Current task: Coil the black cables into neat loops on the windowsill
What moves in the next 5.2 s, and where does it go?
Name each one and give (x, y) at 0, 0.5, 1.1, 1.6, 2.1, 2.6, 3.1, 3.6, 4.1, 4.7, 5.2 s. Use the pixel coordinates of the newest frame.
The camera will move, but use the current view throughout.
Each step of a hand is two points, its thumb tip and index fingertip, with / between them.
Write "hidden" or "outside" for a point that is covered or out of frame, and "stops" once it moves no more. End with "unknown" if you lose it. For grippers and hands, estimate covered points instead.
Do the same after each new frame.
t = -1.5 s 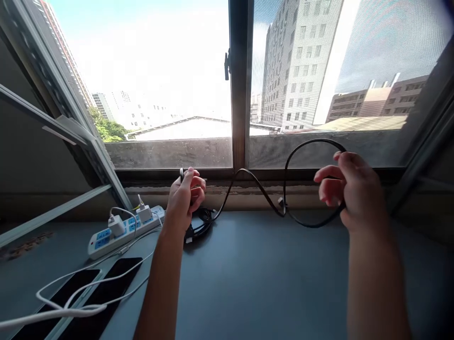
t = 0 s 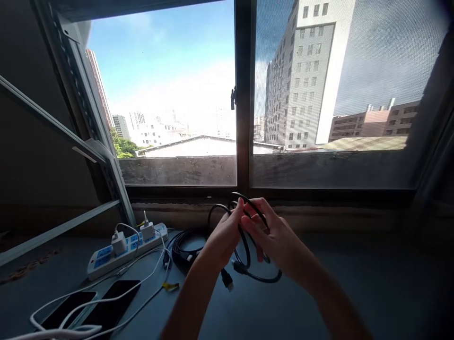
black HDMI cable: (248, 241) (274, 248) (261, 235) (270, 241) (277, 215) (276, 204) (256, 212) (260, 225) (245, 227) (247, 228) (251, 240)
left hand: (246, 199)/(258, 210) (254, 204)/(263, 216) (240, 200)/(233, 221) (248, 206)/(241, 223) (264, 217)/(272, 239) (254, 202)/(263, 213) (234, 202)/(237, 195) (246, 202)/(240, 190) (237, 197)/(238, 201) (234, 191)/(219, 218) (251, 202)/(237, 223)
right hand: (245, 216)/(243, 212) (268, 214)/(263, 194) (268, 208)/(268, 215) (272, 209)/(298, 236) (282, 208)/(300, 249) (299, 196)/(316, 227) (264, 197)/(270, 176) (271, 193)/(266, 189) (255, 200)/(259, 203) (264, 200)/(261, 182) (252, 211)/(248, 202)

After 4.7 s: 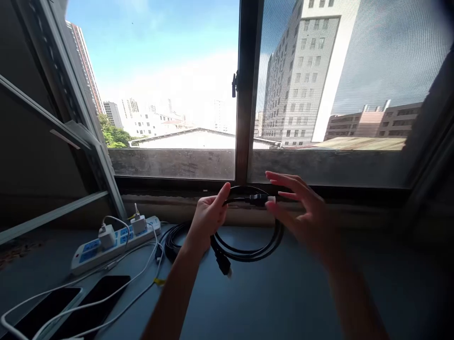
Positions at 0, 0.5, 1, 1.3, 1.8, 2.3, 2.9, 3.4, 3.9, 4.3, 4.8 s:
black HDMI cable: (247, 225) (254, 238) (248, 243) (250, 246) (252, 198) (253, 208) (254, 236) (245, 225) (246, 224) (252, 217) (246, 239)
left hand: (234, 185)/(215, 213) (252, 197)/(235, 220) (231, 232)/(231, 223) (234, 230)/(234, 228) (239, 204)/(225, 198) (243, 206)/(241, 204) (250, 211)/(243, 212) (243, 198)/(242, 204) (259, 208)/(243, 221) (241, 214)/(235, 213) (231, 234)/(228, 233)
right hand: (269, 195)/(265, 175) (250, 207)/(247, 197) (261, 229)/(258, 222) (264, 226)/(259, 221) (275, 193)/(274, 187) (274, 201)/(270, 186) (261, 210)/(250, 193) (257, 203)/(255, 186) (254, 209)/(254, 211) (269, 206)/(269, 214) (260, 230)/(263, 235)

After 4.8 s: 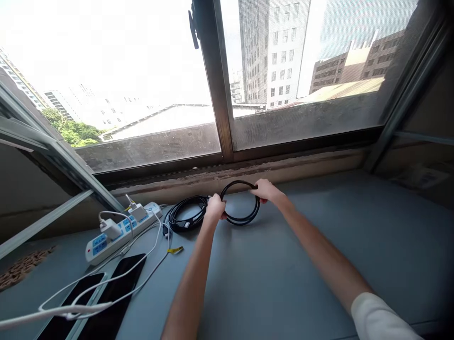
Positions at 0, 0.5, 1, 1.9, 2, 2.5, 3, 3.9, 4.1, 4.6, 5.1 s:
black HDMI cable: (188, 213) (188, 213) (188, 213) (188, 213) (188, 213) (187, 216) (183, 202) (197, 177) (198, 176) (225, 158) (249, 178)
left hand: (226, 201)/(223, 202) (225, 205)/(222, 200) (250, 225)/(251, 218) (229, 201)/(224, 198) (218, 203)/(208, 198) (209, 204)/(204, 204) (174, 180)/(176, 189) (203, 151)/(211, 160) (200, 150)/(211, 158) (172, 148)/(193, 151) (196, 152)/(211, 186)
right hand: (251, 192)/(254, 195) (252, 197)/(254, 195) (256, 185)/(256, 186) (256, 175)/(254, 177) (258, 172)/(256, 174) (260, 167)/(258, 169) (254, 170)/(253, 176) (225, 190)/(217, 201) (230, 178)/(217, 189) (295, 125)/(276, 136) (293, 122)/(270, 143)

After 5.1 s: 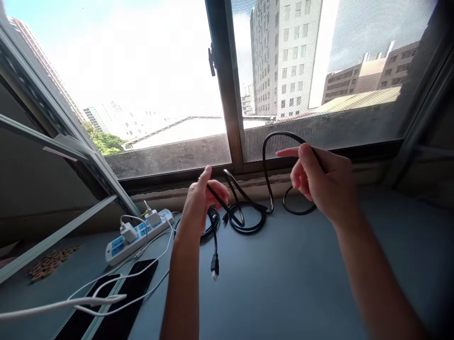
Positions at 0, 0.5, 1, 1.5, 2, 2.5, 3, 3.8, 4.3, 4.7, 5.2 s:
black HDMI cable: (259, 194) (263, 215) (272, 215) (272, 204) (275, 204) (281, 198) (265, 179) (260, 190) (266, 194) (252, 195) (248, 198)
left hand: (212, 166)/(224, 197) (245, 179)/(259, 207) (252, 184)/(257, 191) (242, 175)/(238, 205) (253, 184)/(255, 201) (275, 202)/(288, 235) (245, 173)/(250, 182) (234, 174)/(238, 176) (255, 182)/(249, 185) (239, 188)/(247, 176) (216, 185)/(225, 182)
right hand: (299, 143)/(279, 160) (243, 203)/(246, 187) (267, 185)/(260, 186) (273, 181)/(268, 180) (270, 185)/(287, 206) (277, 182)/(310, 209) (281, 158)/(295, 182) (273, 168)/(253, 168) (269, 172)/(258, 167) (260, 179)/(254, 173) (257, 180)/(260, 182)

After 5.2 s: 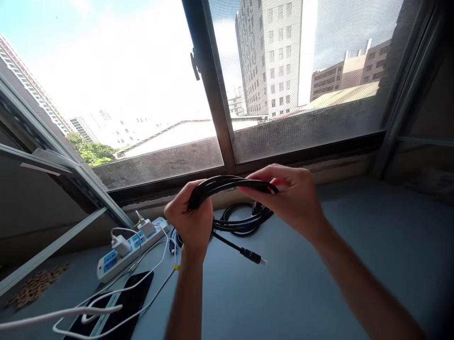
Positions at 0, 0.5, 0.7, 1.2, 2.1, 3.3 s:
black HDMI cable: (232, 203) (223, 197) (223, 195) (226, 196) (231, 211) (240, 192)
left hand: (203, 191)/(212, 187) (196, 187)/(203, 182) (196, 186)/(203, 185) (208, 185)/(214, 186) (220, 192)/(222, 192) (220, 189)/(221, 192)
right hand: (242, 183)/(246, 186) (242, 187)/(244, 194) (237, 185)/(240, 191) (230, 185)/(258, 218) (245, 188)/(222, 175) (252, 175)/(245, 161)

